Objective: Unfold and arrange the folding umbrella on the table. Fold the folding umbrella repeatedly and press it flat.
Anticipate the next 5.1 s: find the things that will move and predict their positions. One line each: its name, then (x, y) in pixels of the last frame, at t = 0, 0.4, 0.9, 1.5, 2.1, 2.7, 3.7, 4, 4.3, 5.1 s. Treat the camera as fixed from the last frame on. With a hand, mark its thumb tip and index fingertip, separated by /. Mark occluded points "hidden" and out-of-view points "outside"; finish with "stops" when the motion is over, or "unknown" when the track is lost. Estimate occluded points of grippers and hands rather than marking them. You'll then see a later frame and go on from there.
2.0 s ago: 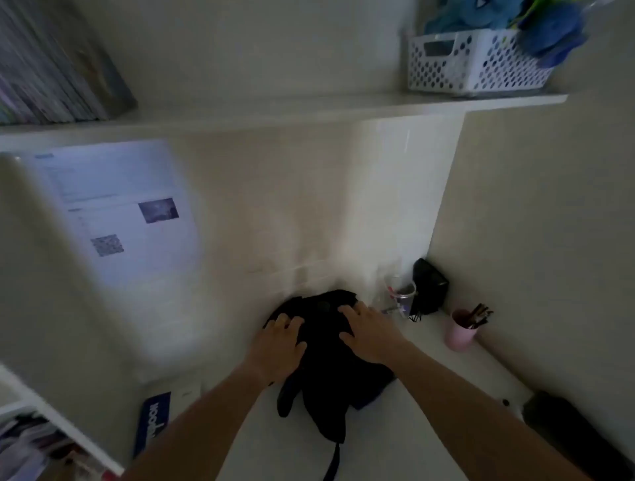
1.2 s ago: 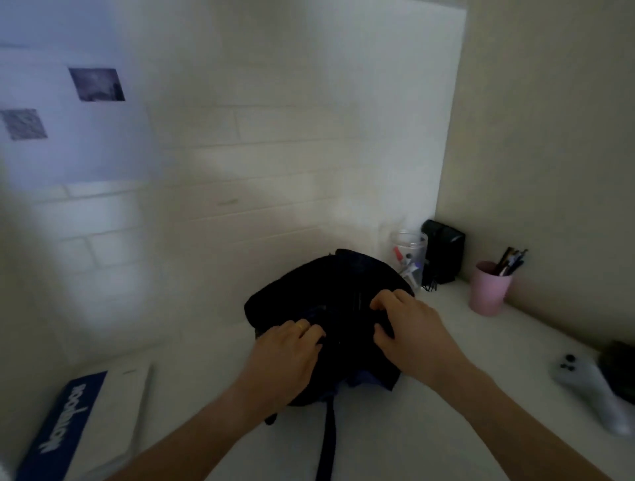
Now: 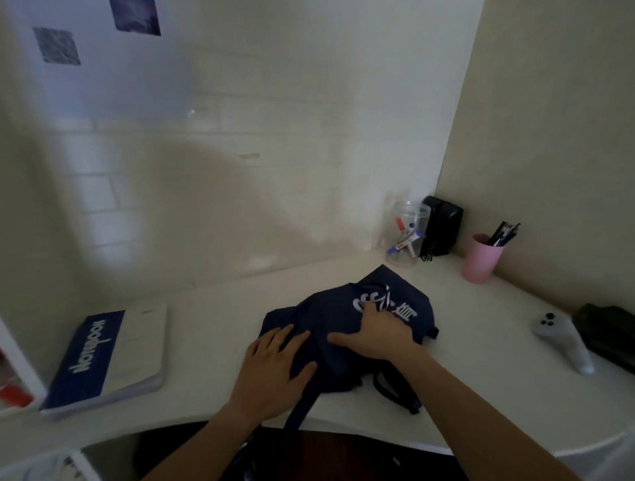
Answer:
navy folding umbrella: (347, 329) (323, 293) (342, 260) (357, 266) (327, 316) (321, 344) (329, 338) (328, 338) (321, 340) (316, 301)
left hand: (313, 362)/(306, 328) (269, 315)/(264, 297) (337, 303)/(304, 246) (315, 279)/(311, 269) (295, 206)/(303, 199) (302, 227)/(316, 220) (328, 361)/(304, 334) (309, 352)/(325, 408) (286, 315)/(318, 346) (267, 325)/(280, 290)
right hand: (330, 333)/(366, 302) (344, 292)/(347, 284) (375, 257)/(349, 261) (374, 264)/(360, 255) (327, 337)/(328, 323) (339, 249)/(323, 256) (364, 371)/(362, 358) (371, 392)/(368, 369) (386, 376)/(375, 359) (379, 360)/(370, 341)

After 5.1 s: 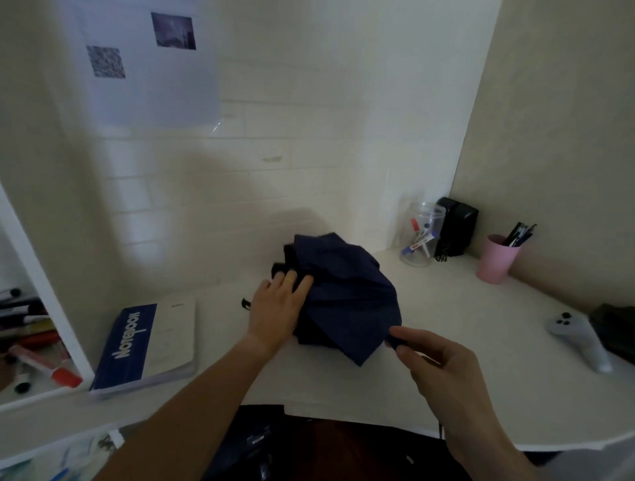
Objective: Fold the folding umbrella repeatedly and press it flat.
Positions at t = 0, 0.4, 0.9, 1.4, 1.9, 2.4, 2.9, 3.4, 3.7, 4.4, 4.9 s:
navy folding umbrella: (337, 296) (325, 300) (320, 310) (317, 314) (329, 313) (335, 313) (325, 319) (324, 326) stops
left hand: (289, 319)/(301, 286) (282, 325)/(295, 284) (333, 390)/(340, 356) (313, 374)/(318, 352) (310, 394)/(320, 352) (315, 364)/(307, 359) (307, 301)/(293, 288) (303, 293)/(285, 272) (295, 328)/(295, 310) (303, 377)/(305, 355) (298, 383)/(293, 353)
right hand: (400, 350)/(391, 331) (351, 393)/(349, 374) (337, 438)/(338, 418) (338, 374)/(335, 347) (334, 375)/(322, 342) (364, 379)/(350, 345) (355, 312)/(357, 297) (366, 309)/(372, 300) (364, 348)/(358, 325) (365, 358)/(363, 340) (353, 379)/(354, 362)

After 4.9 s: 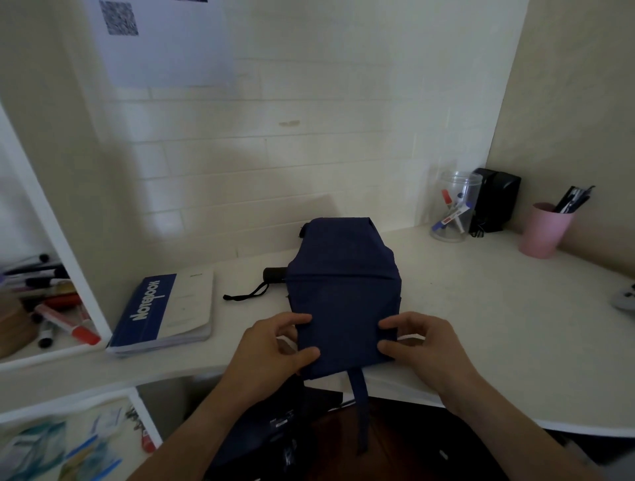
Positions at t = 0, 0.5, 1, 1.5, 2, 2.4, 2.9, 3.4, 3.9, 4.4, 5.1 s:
left hand: (316, 347)/(312, 316) (343, 345)/(352, 314) (322, 317)/(317, 302) (330, 250)/(329, 246) (323, 226)/(333, 236) (320, 238)/(332, 239) (319, 280)/(322, 282) (318, 322)/(310, 347) (354, 332)/(360, 300) (348, 358)/(340, 309) (324, 240)/(317, 249)
right hand: (378, 346)/(380, 327) (359, 319)/(350, 295) (365, 353)/(359, 309) (399, 252)/(399, 250) (386, 256)/(381, 240) (388, 237)/(382, 224) (394, 269)/(389, 250) (393, 317)/(392, 308) (384, 348)/(387, 334) (366, 349)/(358, 309) (379, 351)/(366, 309)

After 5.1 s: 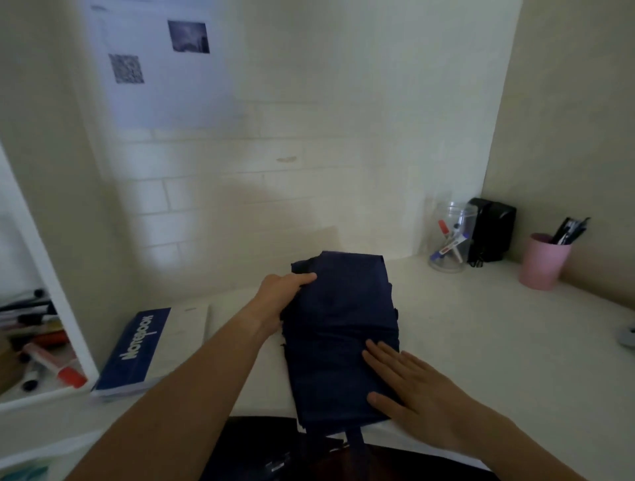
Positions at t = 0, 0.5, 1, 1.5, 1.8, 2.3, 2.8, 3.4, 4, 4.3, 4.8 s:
navy folding umbrella: (341, 332) (345, 340) (340, 340) (337, 338) (338, 340) (340, 341) (339, 344) (341, 342) (342, 343) (346, 347) (347, 352)
left hand: (318, 276)/(312, 284) (327, 289)/(335, 285) (312, 327)/(327, 325) (302, 350)/(309, 378) (312, 386)/(296, 401) (344, 377)/(350, 338) (339, 398)/(342, 345) (297, 333)/(283, 333) (311, 283)/(314, 294) (317, 291)/(322, 296) (320, 295)/(328, 299)
right hand: (374, 395)/(361, 348) (383, 356)/(380, 337) (382, 299)/(378, 285) (379, 347)/(377, 344) (385, 379)/(382, 365) (387, 403)/(385, 386) (356, 387)/(344, 344) (365, 398)/(358, 339) (376, 362)/(378, 360) (388, 262)/(388, 288) (389, 283)/(391, 285)

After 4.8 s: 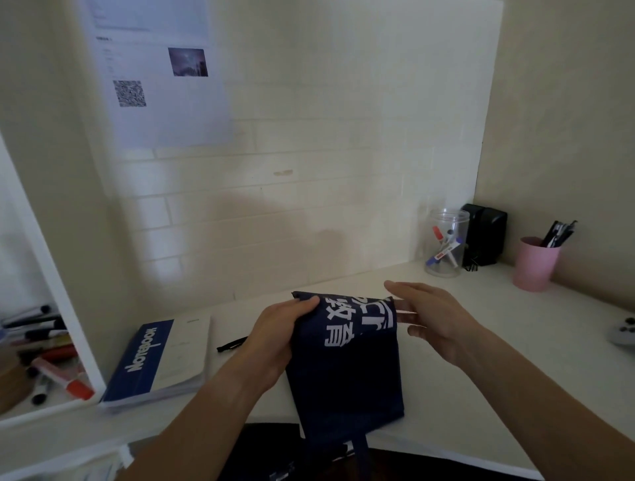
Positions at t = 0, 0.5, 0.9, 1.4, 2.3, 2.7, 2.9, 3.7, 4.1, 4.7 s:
navy folding umbrella: (345, 357) (345, 363) (344, 368) (342, 373) (342, 359) (341, 358) (341, 361) (332, 373) (340, 359) (344, 346)
left hand: (318, 303)/(326, 306) (311, 335)/(322, 350) (315, 394)/(308, 418) (316, 429)/(298, 432) (310, 389)/(314, 372) (301, 331)/(308, 355) (305, 349)/(310, 366) (298, 414)/(279, 427) (303, 379)/(294, 393) (339, 342)/(344, 327)
right hand: (383, 290)/(386, 291) (383, 335)/(379, 332) (387, 369)/(384, 365) (386, 372)/(381, 352) (380, 389)/(377, 351) (381, 350)/(384, 344) (385, 356)/(393, 346) (359, 353)/(350, 347) (357, 378)/(349, 346) (358, 396)/(345, 351)

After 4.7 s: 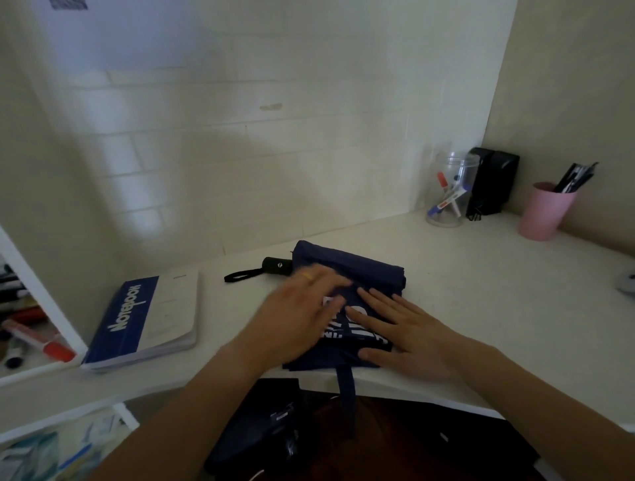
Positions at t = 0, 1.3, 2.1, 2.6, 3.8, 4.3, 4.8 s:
left hand: (341, 297)/(345, 281) (310, 358)/(316, 308) (344, 351)/(352, 309) (342, 351)/(349, 310) (344, 309)/(354, 283) (323, 373)/(346, 339) (322, 309)/(334, 282)
right hand: (360, 350)/(346, 306) (365, 362)/(347, 322) (357, 262)/(357, 258) (361, 294)/(353, 266) (383, 348)/(375, 345) (385, 347)/(383, 349) (366, 354)/(346, 316)

